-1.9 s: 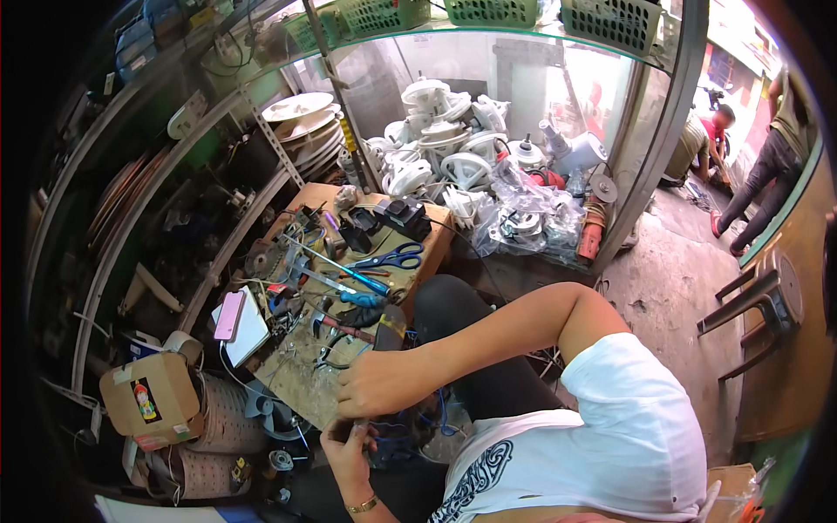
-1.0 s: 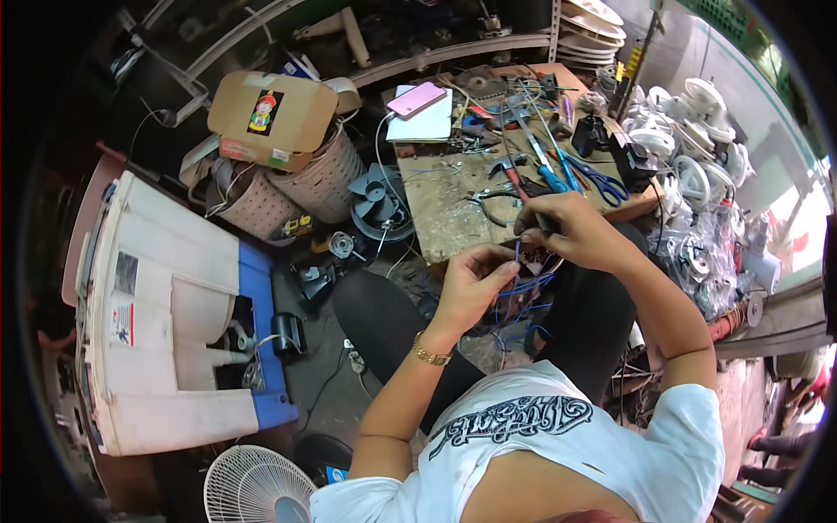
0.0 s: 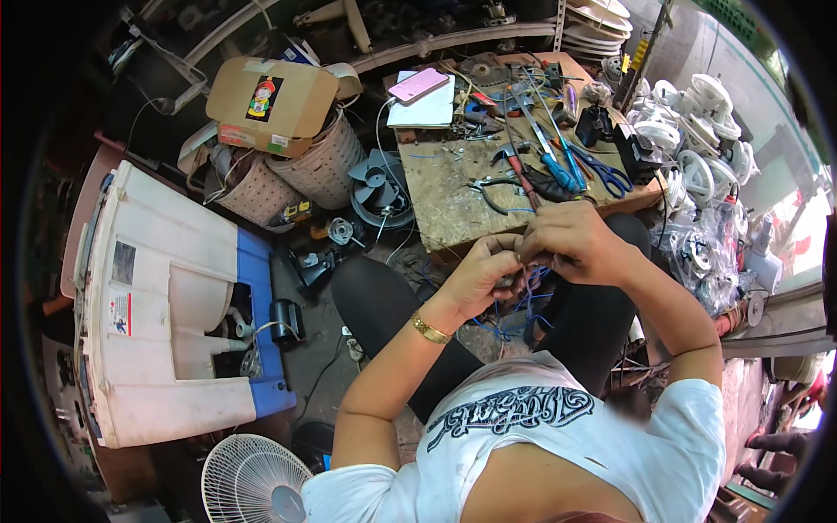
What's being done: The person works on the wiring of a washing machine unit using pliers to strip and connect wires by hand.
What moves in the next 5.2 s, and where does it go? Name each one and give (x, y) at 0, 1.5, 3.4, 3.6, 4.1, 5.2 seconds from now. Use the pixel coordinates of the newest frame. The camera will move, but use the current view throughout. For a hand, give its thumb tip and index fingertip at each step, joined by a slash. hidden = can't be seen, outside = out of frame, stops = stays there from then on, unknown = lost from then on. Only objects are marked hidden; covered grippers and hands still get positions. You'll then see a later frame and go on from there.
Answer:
black and yellow utility knife: hidden (567, 234) hidden (582, 179) stops
blue insulated wire: (528, 285) (520, 283) (521, 284) (500, 301) (527, 274) (516, 295)
bare copper wire: hidden hidden hidden (481, 252) (518, 254) (459, 278)
left hand: (522, 255)/(527, 262) (546, 313)/(555, 310) (510, 245)/(518, 238) (465, 223)/(471, 209) (509, 272)/(513, 264) (404, 218)/(413, 218)
right hand: (542, 265)/(533, 255) (557, 147)/(549, 151) (499, 204)/(490, 202) (496, 251)/(485, 244) (537, 251)/(545, 237) (538, 297)/(535, 291)

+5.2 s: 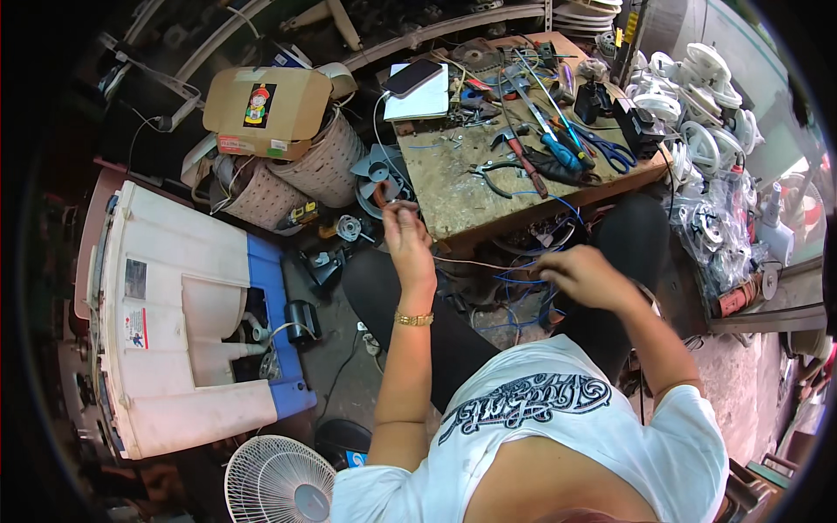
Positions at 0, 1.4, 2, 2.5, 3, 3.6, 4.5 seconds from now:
blue insulated wire: (523, 277) (509, 274) (538, 276) (507, 317) (576, 255) (605, 300) (700, 283)
bare copper wire: (464, 263) (436, 249) (455, 214) (388, 172) (362, 187) (384, 231) (365, 263)
left hand: (404, 208)/(414, 207) (354, 217)/(363, 219) (344, 158)/(357, 163) (317, 142)/(321, 145) (317, 175)/(322, 176) (313, 213)/(311, 214) (199, 161)/(212, 163)
right hand: (545, 277)/(542, 271) (572, 230)/(568, 222) (543, 230)/(534, 206) (507, 285)/(490, 264) (600, 243)/(563, 249) (660, 236)/(648, 294) (677, 61)/(677, 105)

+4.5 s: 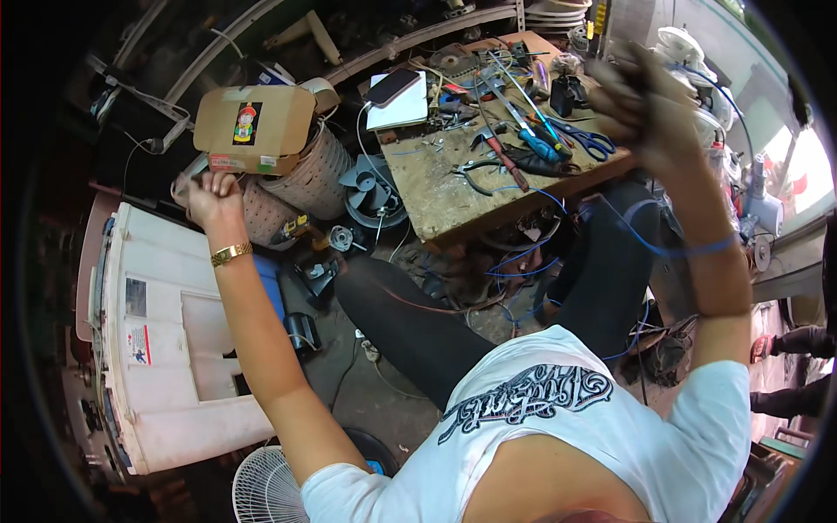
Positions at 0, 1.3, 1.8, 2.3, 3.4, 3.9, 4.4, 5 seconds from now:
blue insulated wire: (680, 248) (564, 305) stops
bare copper wire: (353, 268) (448, 223) (416, 212) (386, 226) (457, 241) (419, 242) (466, 256) (453, 258)
left hand: (187, 179)/(200, 180) (443, 240)/(435, 238) (431, 214)/(436, 201) (395, 222)/(411, 223) (466, 255)/(467, 257) (429, 240)/(442, 233) (472, 274)/(471, 278) (464, 260)/(456, 260)
right hand: (629, 36)/(632, 77) (502, 173)/(498, 168) (447, 221)/(443, 212) (446, 244)/(440, 237) (491, 209)/(491, 196) (470, 261)/(455, 239) (523, 212)/(510, 203) (468, 258)/(460, 249)

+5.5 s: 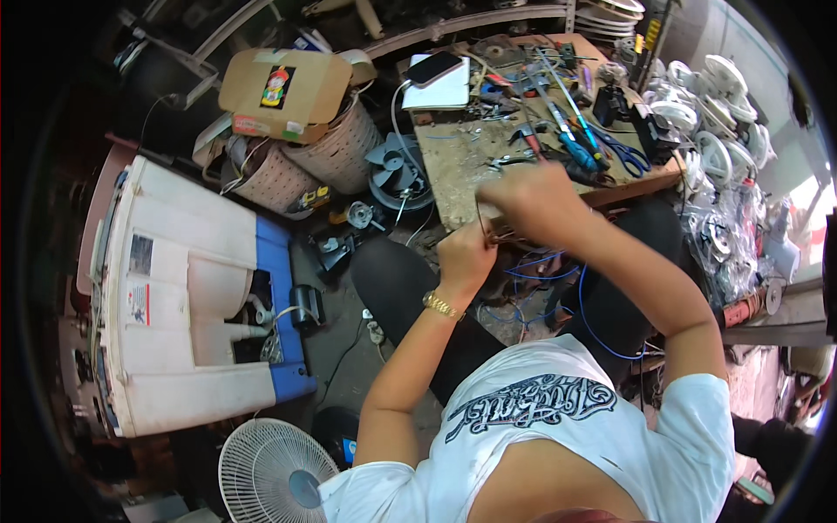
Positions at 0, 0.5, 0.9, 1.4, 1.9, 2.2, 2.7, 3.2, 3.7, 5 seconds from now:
bare copper wire: (488, 231) (478, 218) (482, 210) (482, 174) (492, 149) (515, 156) (494, 106) (524, 118) (513, 90) (514, 103)
left hand: (491, 234)/(484, 235) (480, 219)/(474, 223) (480, 218)/(474, 216) (475, 198)/(474, 199) (468, 166)/(466, 162) (491, 166)/(491, 158) (475, 115)/(474, 111) (502, 122)/(499, 117) (492, 105)/(493, 97) (501, 126)/(499, 124)
right hand: (499, 211)/(494, 201) (503, 192)/(502, 180) (501, 185)/(492, 177) (520, 222)/(517, 213) (510, 173)/(503, 162) (519, 145)/(514, 139) (499, 130)/(496, 124) (513, 107)/(507, 114) (508, 101)/(501, 106) (514, 109)/(511, 118)

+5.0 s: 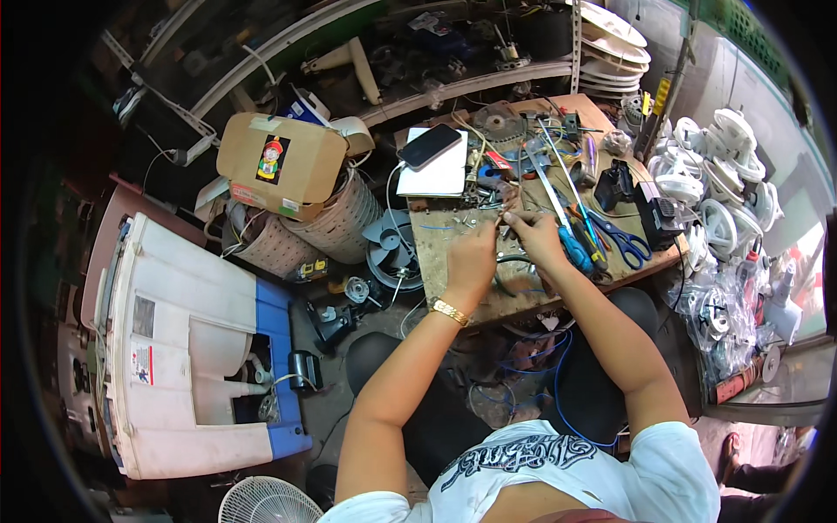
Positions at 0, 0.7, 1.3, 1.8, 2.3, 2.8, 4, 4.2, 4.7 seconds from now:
bare copper wire: (507, 209) (503, 159) hidden hidden hidden hidden hidden hidden hidden
left hand: (491, 236)/(490, 234) (505, 155)/(485, 145) (456, 216)/(442, 177) (223, 247)/(190, 224) (93, 367)/(91, 369) (99, 371)/(97, 373) (454, 303)/(467, 276) (458, 291)/(466, 259) (462, 254)/(460, 224)
right hand: (507, 216)/(504, 224) (557, 211)/(557, 196) (552, 232)/(553, 217) (554, 244)/(553, 234) (562, 247)/(562, 232) (564, 248)/(553, 231) (789, 393)/(794, 386) (785, 397)/(790, 391) unknown

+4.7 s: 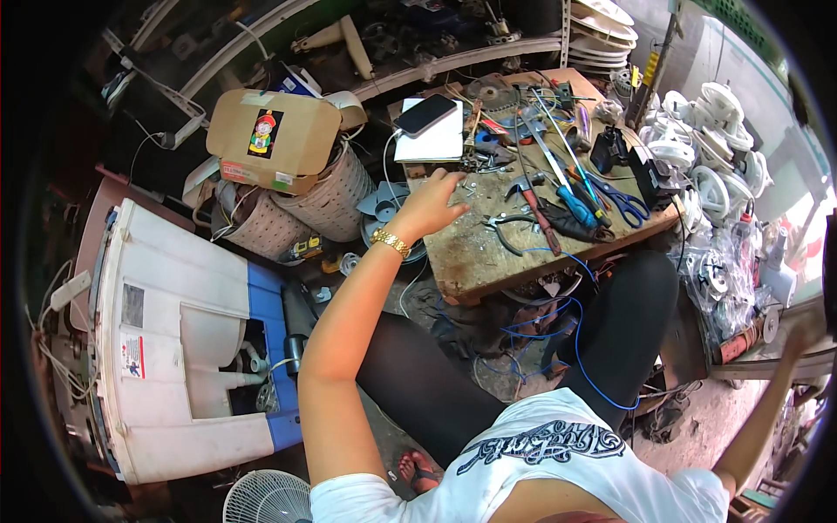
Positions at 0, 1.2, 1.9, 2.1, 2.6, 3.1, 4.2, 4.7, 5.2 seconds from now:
black and yellow utility knife: (595, 209) (595, 209) (598, 185) (609, 198) (586, 299) (694, 269) (588, 248) (590, 231) hidden
blue insulated wire: (539, 327) (548, 320) (517, 285) (513, 279) (510, 304) (531, 265) (474, 278) (487, 291) (479, 313)
left hand: (465, 211)/(460, 182) (532, 335)/(531, 321) (499, 307)/(505, 304) (489, 307)/(497, 303) (455, 300)/(465, 294) (385, 302)/(393, 293) (369, 339)/(373, 327) (405, 357)/(410, 359) (479, 290)/(495, 280)

